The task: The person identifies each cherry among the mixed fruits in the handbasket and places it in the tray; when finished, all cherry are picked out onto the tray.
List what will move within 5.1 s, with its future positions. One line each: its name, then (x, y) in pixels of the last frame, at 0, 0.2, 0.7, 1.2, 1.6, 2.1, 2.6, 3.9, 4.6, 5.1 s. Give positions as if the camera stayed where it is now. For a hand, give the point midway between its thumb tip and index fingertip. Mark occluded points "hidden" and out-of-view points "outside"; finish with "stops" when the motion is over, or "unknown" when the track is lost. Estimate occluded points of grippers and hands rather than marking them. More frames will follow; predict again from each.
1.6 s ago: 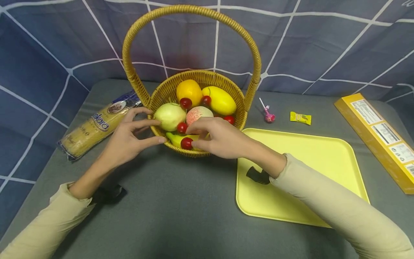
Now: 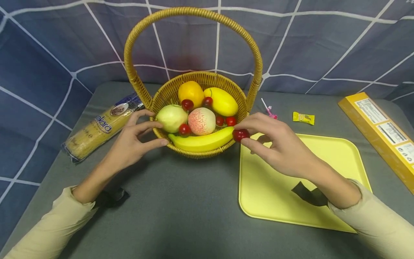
dark red cherry: (241, 135) (257, 142) (273, 157) (272, 163) (271, 175) stops
red cherry: (184, 129) (184, 129) (184, 129) (184, 129) (184, 129) (184, 129) (184, 129) (186, 133) (226, 141) (262, 152)
right hand: (237, 139) (253, 145) (269, 159) (267, 164) (265, 152) (233, 141) (189, 135) (179, 131) (221, 145) (260, 157)

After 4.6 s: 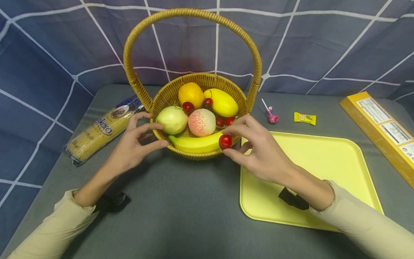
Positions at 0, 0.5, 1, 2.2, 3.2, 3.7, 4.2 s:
red cherry: (225, 142) (262, 152) (273, 161) (268, 157) stops
right hand: (220, 146) (260, 158) (270, 164) (261, 145) (213, 111) stops

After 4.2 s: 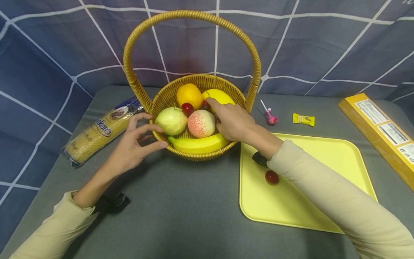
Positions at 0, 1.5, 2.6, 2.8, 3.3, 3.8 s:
red cherry: hidden (221, 117) (276, 140) (287, 148) (291, 155) (288, 158)
right hand: (210, 110) (213, 112) (270, 140) (283, 148) (285, 155) (284, 160)

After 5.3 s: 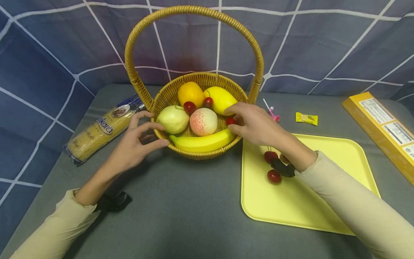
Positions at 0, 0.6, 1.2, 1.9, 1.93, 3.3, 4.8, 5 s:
red cherry: (231, 122) (228, 122) (227, 122) (228, 122) (228, 122) (275, 138) (316, 160) (317, 164)
right hand: (226, 121) (224, 122) (224, 120) (222, 125) (222, 124) (270, 143) (318, 154) (310, 154)

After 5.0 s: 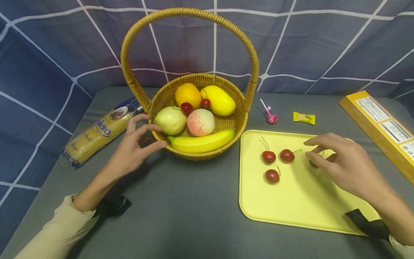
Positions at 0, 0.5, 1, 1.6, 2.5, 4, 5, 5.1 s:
dark red cherry: (206, 104) (206, 104) (206, 104) (206, 103) (203, 103) (260, 136) (293, 174) (292, 174)
right hand: (307, 153) (257, 141) (214, 108) (203, 103) (202, 104) (256, 141) (289, 182) (289, 182)

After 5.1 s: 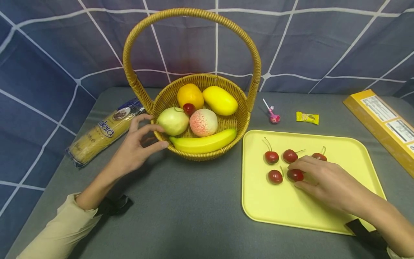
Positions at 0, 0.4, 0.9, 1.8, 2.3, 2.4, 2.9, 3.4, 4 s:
dark red cherry: (189, 109) (189, 109) (189, 109) (189, 109) (188, 111) (188, 111) (194, 112) (231, 128) (300, 156)
right hand: (292, 182) (290, 177) (261, 163) (187, 108) (184, 115) (183, 115) (189, 116) (229, 128) (299, 163)

